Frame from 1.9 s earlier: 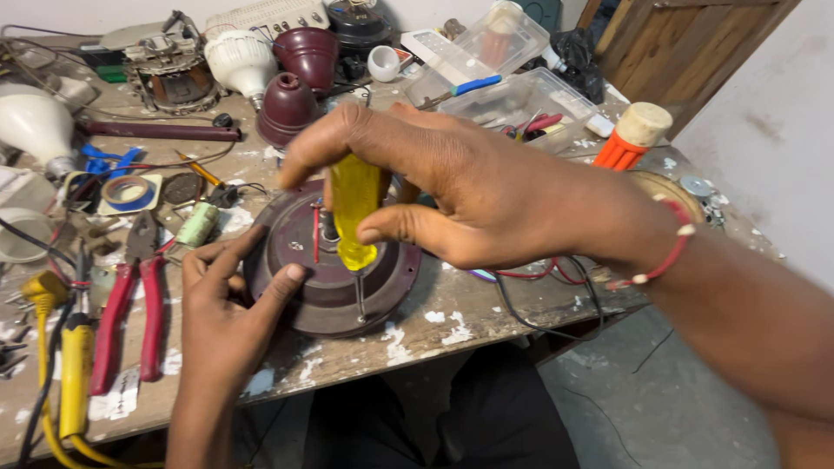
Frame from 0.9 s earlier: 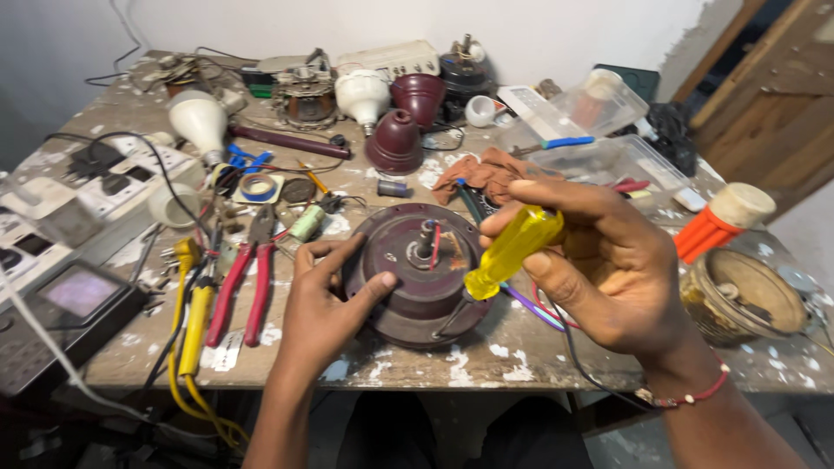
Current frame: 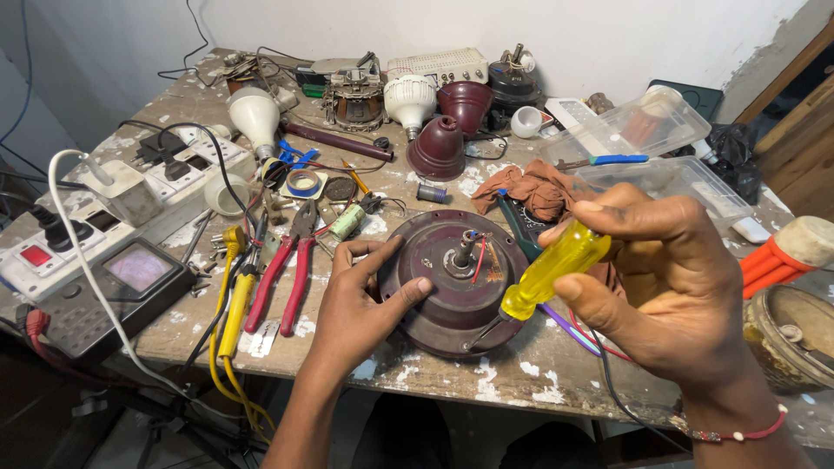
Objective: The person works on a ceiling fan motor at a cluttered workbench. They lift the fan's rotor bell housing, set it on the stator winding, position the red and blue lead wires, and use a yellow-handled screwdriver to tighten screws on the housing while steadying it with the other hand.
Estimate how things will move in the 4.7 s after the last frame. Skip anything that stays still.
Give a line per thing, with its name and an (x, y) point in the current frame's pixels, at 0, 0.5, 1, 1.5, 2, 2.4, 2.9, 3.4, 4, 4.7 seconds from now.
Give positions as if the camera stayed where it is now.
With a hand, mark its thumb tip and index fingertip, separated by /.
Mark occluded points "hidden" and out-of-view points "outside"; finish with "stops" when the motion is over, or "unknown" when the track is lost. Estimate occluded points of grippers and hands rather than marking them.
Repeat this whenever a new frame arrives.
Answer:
yellow-handled screwdriver: (547, 274) (537, 292) (510, 304) (552, 299) (527, 289) (547, 287) (574, 299) (576, 258) (570, 258) (555, 280)
right hand: (566, 288)/(590, 221) (542, 310)/(563, 237) (528, 319)/(495, 255) (544, 311)/(574, 246) (516, 315)/(515, 242) (533, 301)/(551, 238) (549, 311)/(593, 253) (571, 256)/(585, 185) (567, 256)/(580, 184) (540, 292)/(553, 251)

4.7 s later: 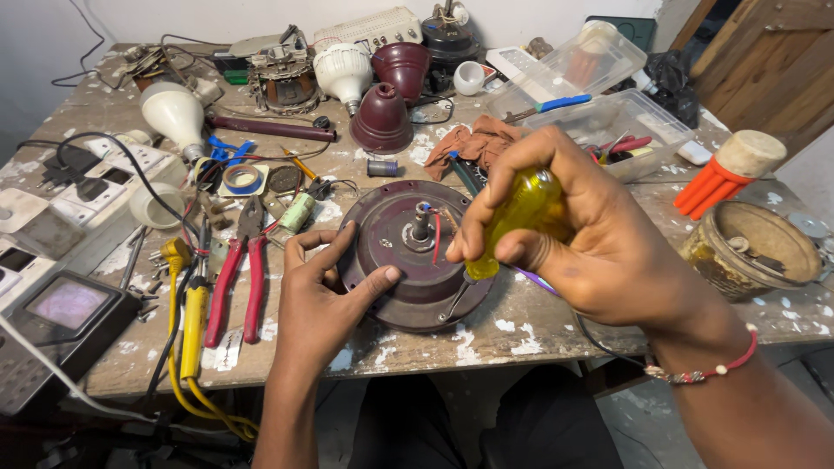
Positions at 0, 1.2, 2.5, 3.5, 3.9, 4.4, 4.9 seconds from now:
yellow-handled screwdriver: (506, 232) (466, 250) (494, 255) (497, 230) (506, 237) (498, 281) (546, 246)
right hand: (493, 246)/(499, 202) (502, 200)/(457, 287) (531, 212)/(479, 273) (533, 178)/(484, 252) (542, 183)/(486, 253) (564, 294)/(474, 280) (626, 231)/(530, 239)

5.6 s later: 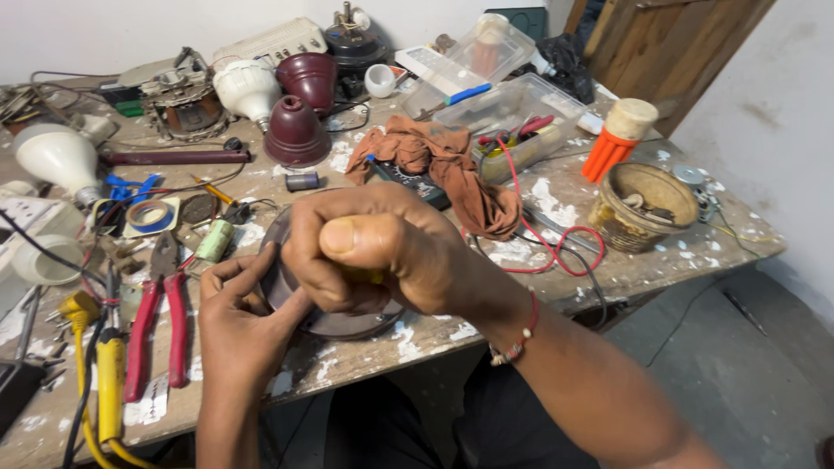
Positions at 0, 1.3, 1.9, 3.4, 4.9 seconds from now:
yellow-handled screwdriver: (362, 274) (483, 225) (468, 239) (440, 266) (554, 130)
left hand: (312, 290)/(272, 246) (333, 280)/(279, 243) (333, 278)/(279, 246) (333, 284)/(278, 245) (317, 277)/(271, 243)
right hand: (335, 227)/(350, 289) (497, 245)/(455, 221) (496, 266)/(453, 241) (469, 284)/(432, 256) (560, 153)/(563, 111)

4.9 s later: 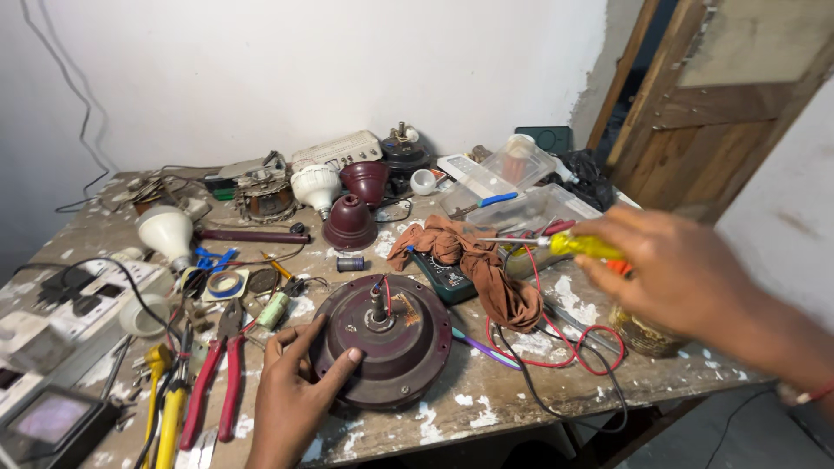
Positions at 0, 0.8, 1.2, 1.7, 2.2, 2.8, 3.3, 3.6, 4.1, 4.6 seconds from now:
yellow-handled screwdriver: (571, 244) (473, 247) (472, 253) (485, 263) stops
left hand: (355, 355)/(319, 320) (348, 352)/(317, 317) (344, 355)/(317, 317) (325, 341)/(308, 328) (319, 341)/(305, 339) (198, 367)/(189, 364) (126, 416)/(113, 427) (165, 416)/(147, 417) (241, 375)/(221, 370) (253, 374)/(233, 370)
right hand: (575, 265)/(577, 230) (475, 257)/(480, 236) (468, 265)/(479, 241) (394, 339)/(397, 304) (391, 306)/(398, 289) (408, 350)/(429, 338) (215, 393)/(218, 360) (255, 318)/(252, 302) (304, 321)/(300, 317) (296, 332)/(305, 324)

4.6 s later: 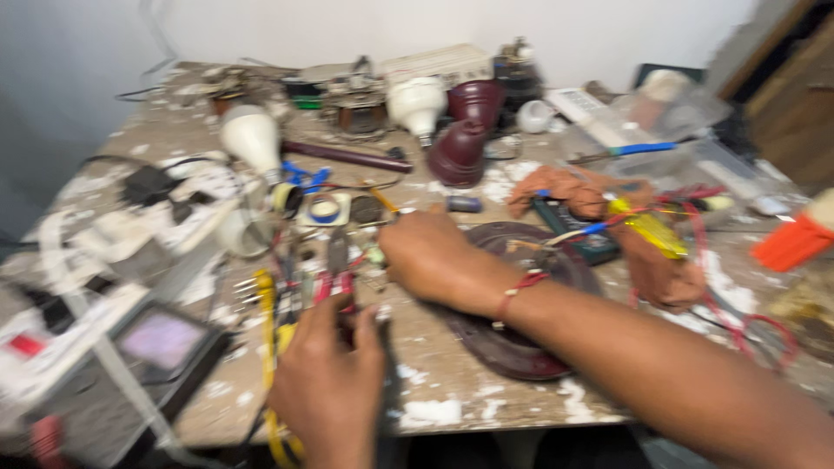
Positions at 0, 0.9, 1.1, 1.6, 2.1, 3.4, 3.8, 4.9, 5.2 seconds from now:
small metal screw: hidden (440, 317) (447, 322) (525, 322) (595, 321) (521, 361) (505, 366) stops
left hand: (365, 312)/(342, 304) (439, 329)/(437, 311) (439, 331)/(440, 319) (466, 324)/(465, 312) (450, 302)/(418, 280) (487, 330)/(444, 304) (487, 333)/(445, 312) (484, 334)/(439, 308) (479, 333)/(438, 308)
right hand: (397, 269)/(405, 262) (464, 315)/(453, 319) (468, 318)/(459, 322) (514, 320)/(517, 313) (607, 332)/(589, 321) (531, 367)/(529, 349) (516, 378)/(521, 365) (510, 380)/(508, 361) (507, 381)/(507, 358)

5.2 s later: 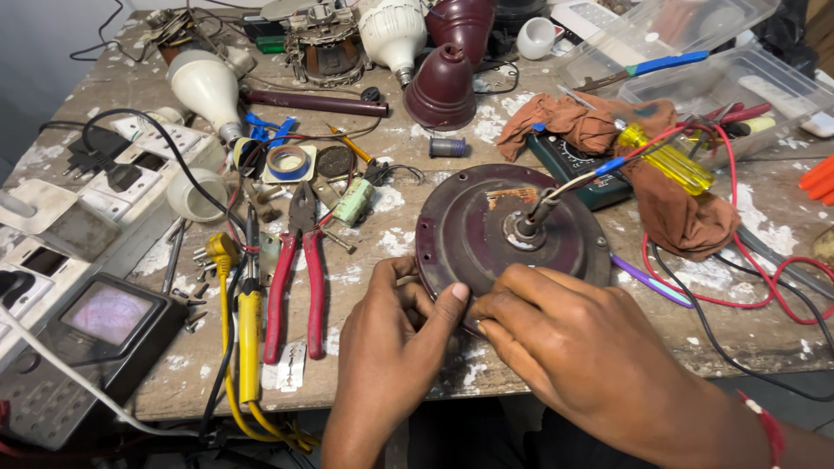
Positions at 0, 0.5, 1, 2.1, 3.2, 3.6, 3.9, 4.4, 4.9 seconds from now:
left hand: (460, 289)/(418, 263) (456, 288)/(420, 264) (460, 287)/(421, 263) (447, 293)/(416, 269) (456, 283)/(437, 265) (458, 288)/(434, 266) stops
right hand: (487, 341)/(488, 316) (480, 336)/(484, 313) (487, 337)/(492, 313) (480, 342)/(481, 311) (508, 329)/(487, 299) (504, 333)/(493, 303) (506, 334)/(494, 302) (510, 331)/(488, 303) (499, 330)/(489, 306)

